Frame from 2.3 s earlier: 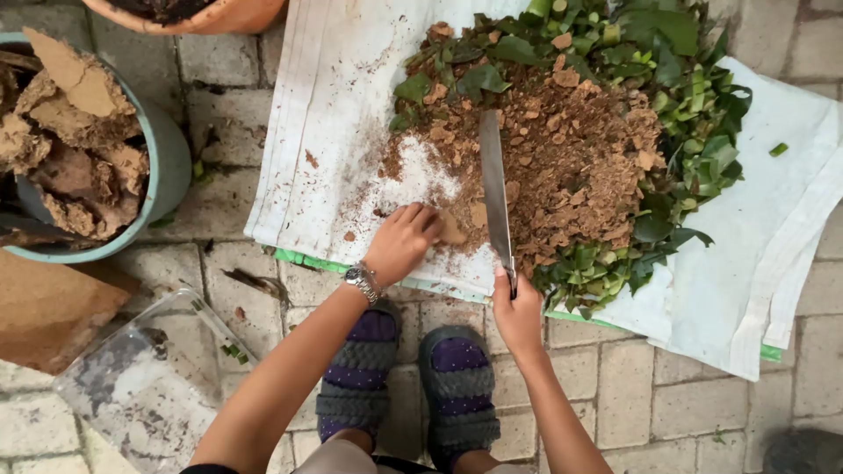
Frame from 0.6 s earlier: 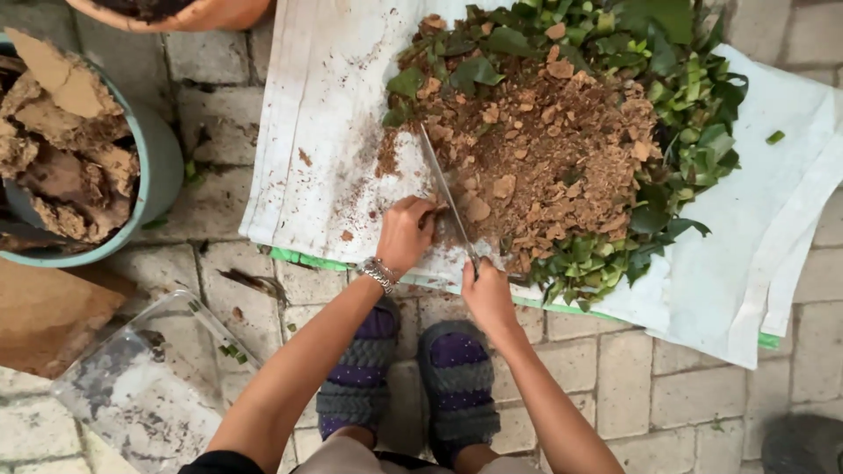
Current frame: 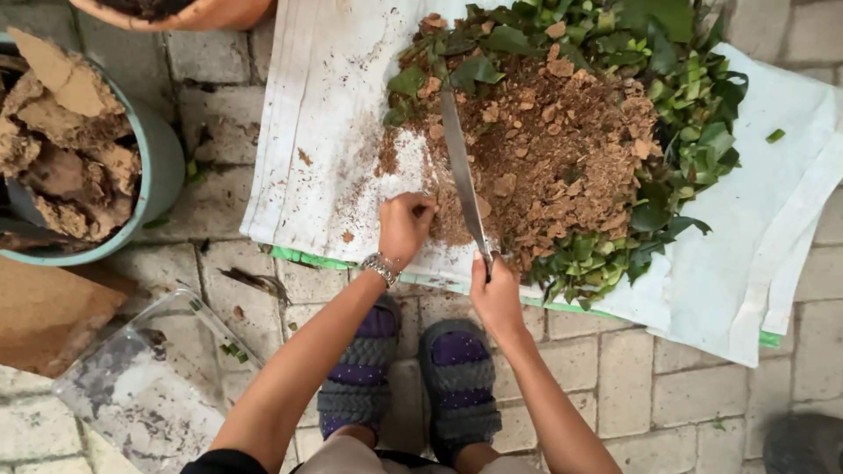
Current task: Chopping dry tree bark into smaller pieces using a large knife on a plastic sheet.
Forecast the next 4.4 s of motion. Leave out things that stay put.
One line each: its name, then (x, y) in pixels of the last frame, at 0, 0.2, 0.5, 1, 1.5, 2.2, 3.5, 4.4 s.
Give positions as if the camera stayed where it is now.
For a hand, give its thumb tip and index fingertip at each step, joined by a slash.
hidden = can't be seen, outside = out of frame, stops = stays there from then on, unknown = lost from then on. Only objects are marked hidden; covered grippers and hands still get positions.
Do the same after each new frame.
large knife with black handle: (462, 178) (454, 195) (443, 190) (478, 179) (467, 191) (433, 221) (464, 218) (474, 156)
long pointed tan bark slab: (66, 74) (66, 74) (66, 74) (66, 74) (66, 74) (66, 74) (396, 192) (442, 195)
left hand: (433, 207)/(431, 202) (437, 207)/(435, 202) (426, 203)/(425, 189) (401, 221)/(409, 206) (418, 242)/(438, 212) (257, 227)/(244, 201) (362, 210)/(369, 198) (436, 204)/(443, 191)
right hand: (475, 259)/(476, 276) (472, 259)/(479, 272) (465, 251)/(473, 265) (494, 247)/(501, 263) (486, 254)/(493, 264) (458, 286)/(469, 300) (474, 287)/(481, 301) (479, 251)/(477, 262)

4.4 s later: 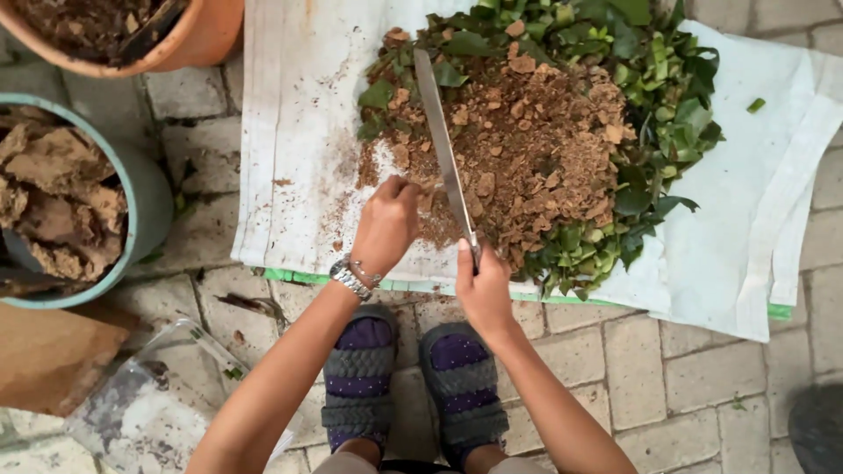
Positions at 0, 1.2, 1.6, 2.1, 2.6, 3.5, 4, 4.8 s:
large knife with black handle: (445, 155) (460, 195) (431, 192) (429, 172) (422, 182) (428, 177) (427, 172) (425, 169)
long pointed tan bark slab: (424, 198) (416, 228) (419, 219) (416, 217) (411, 221) (405, 222) (401, 224) (370, 201)
left hand: (411, 204)/(416, 191) (401, 246)/(405, 235) (396, 243)/(419, 219) (403, 253)/(420, 221) (405, 260)/(409, 220) (411, 266)/(409, 223) (412, 269)/(409, 219) (377, 250)/(374, 219)
right hand: (459, 247)/(459, 258) (473, 267)/(478, 282) (453, 266)/(458, 281) (452, 250)/(458, 256) (446, 252)/(453, 258) (449, 246)/(456, 256) (447, 244)/(452, 260) (448, 237)/(461, 259)

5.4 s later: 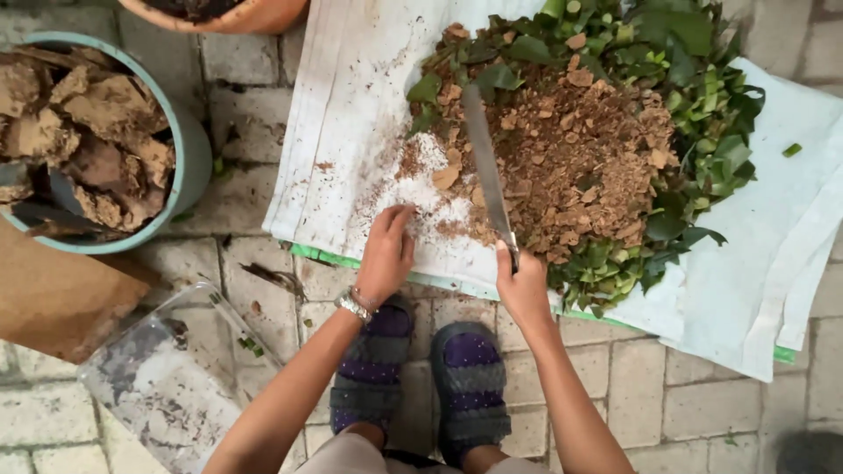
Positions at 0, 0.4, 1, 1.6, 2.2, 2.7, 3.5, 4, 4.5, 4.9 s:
large knife with black handle: (489, 174) (505, 160) (507, 191) (439, 242) (449, 244) (502, 220) (476, 183) (456, 198) (480, 183) (478, 180)
narrow brown bark chunk: (70, 83) (70, 83) (70, 83) (70, 83) (62, 111) (424, 208) (446, 207) (442, 222) stops
left hand: (405, 238)/(410, 206) (432, 228)/(443, 191) (374, 252)/(379, 245) (101, 173)/(26, 134) (41, 137)/(41, 128) (398, 218)/(395, 197) (433, 215)/(438, 207) (428, 225)/(436, 215) (436, 224)/(437, 219) (438, 224)/(439, 221)
right hand: (496, 245)/(502, 262) (507, 239)/(511, 263) (509, 260)/(510, 280) (465, 301)/(480, 301) (469, 303)/(482, 304) (502, 288)/(504, 306) (480, 265)/(478, 278) stops

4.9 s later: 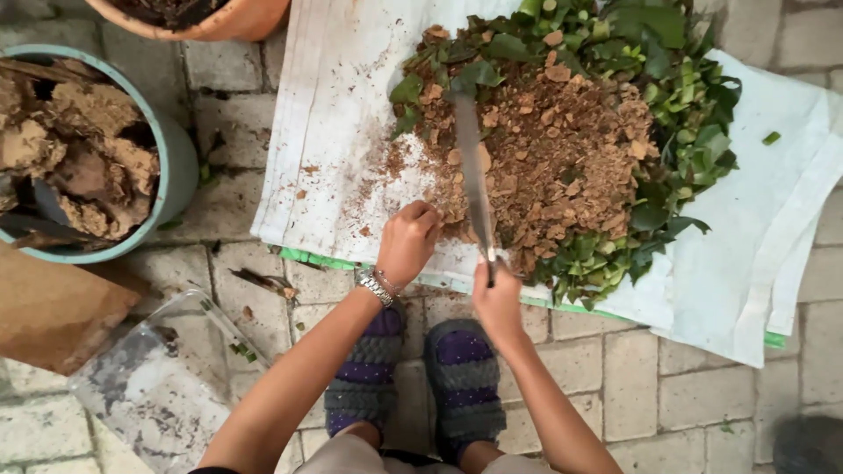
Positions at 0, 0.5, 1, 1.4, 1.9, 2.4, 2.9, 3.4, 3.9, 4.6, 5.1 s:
large knife with black handle: (474, 182) (451, 196) (444, 197) (445, 201) (446, 200) (449, 189) (462, 160) (462, 199) (502, 200) (503, 185) (456, 220)
left hand: (436, 226)/(437, 223) (423, 227)/(418, 221) (427, 231)/(428, 224) (428, 225)/(426, 219) (406, 220)/(411, 202) (380, 222)/(381, 206) (382, 224)/(382, 206) (384, 221)/(388, 223) (382, 223)/(385, 233) (377, 226)/(379, 221) (322, 216)/(326, 225)
right hand: (478, 265)/(479, 277) (474, 261)/(475, 276) (468, 258)/(471, 267) (471, 261)/(475, 271) (464, 255)/(470, 268) (471, 248)/(476, 262) (479, 236)/(485, 255) (484, 263)/(484, 284) (521, 252)/(530, 268) (514, 250)/(518, 266) (476, 279)/(488, 295)

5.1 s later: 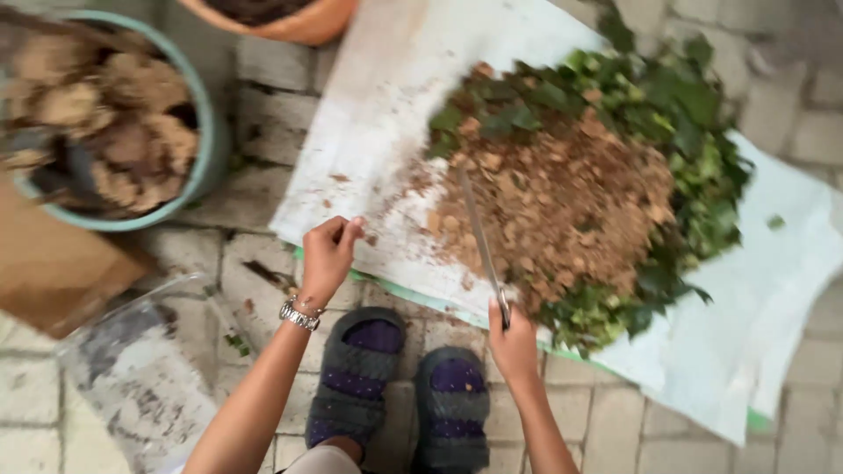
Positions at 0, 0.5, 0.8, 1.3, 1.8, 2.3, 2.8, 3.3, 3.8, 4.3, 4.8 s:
large knife with black handle: (481, 244) (503, 249) (508, 252) (509, 252) (504, 255) (505, 254) (507, 258) (501, 257) (530, 201) (498, 211) (499, 209)
broad reddish-brown bark slab: (132, 147) (132, 147) (132, 147) (124, 155) (28, 148) (194, 151) (446, 216) (457, 209) (468, 221) (469, 225) (470, 228)
left hand: (358, 219)/(359, 229) (143, 207)/(111, 179) (166, 215)/(160, 162) (116, 201)/(79, 151) outside (144, 178)/(121, 164) (432, 236)/(437, 205) (449, 233)/(442, 202) (458, 240)/(455, 217) (453, 247)/(461, 222) (453, 244)/(460, 226)
right hand: (494, 303)/(501, 321) (508, 307)/(515, 326) (512, 311)/(518, 321) (512, 315)/(516, 329) (507, 315)/(514, 331) (507, 315)/(513, 333) (510, 320)/(512, 332) (502, 315)/(506, 330) (509, 289)/(502, 304) (500, 284)/(496, 305) (505, 284)/(501, 304)

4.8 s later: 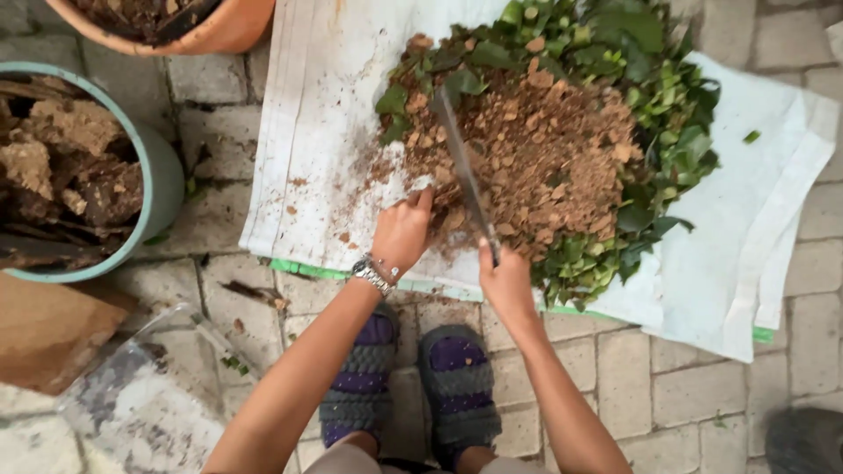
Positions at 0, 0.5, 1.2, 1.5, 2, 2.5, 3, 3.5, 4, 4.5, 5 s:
large knife with black handle: (464, 171) (481, 143) (465, 148) (455, 167) (472, 139) (457, 173) (461, 184) (453, 174) (446, 182) (451, 161) (470, 153)
right hand: (483, 245)/(483, 265) (483, 241)/(482, 263) (480, 235)/(482, 263) (474, 239)/(481, 267) (478, 233)/(480, 263) (470, 243)/(472, 267) (481, 241)/(485, 262) (469, 246)/(467, 267) (464, 249)/(467, 275) (472, 246)/(473, 271) (474, 239)/(478, 267)

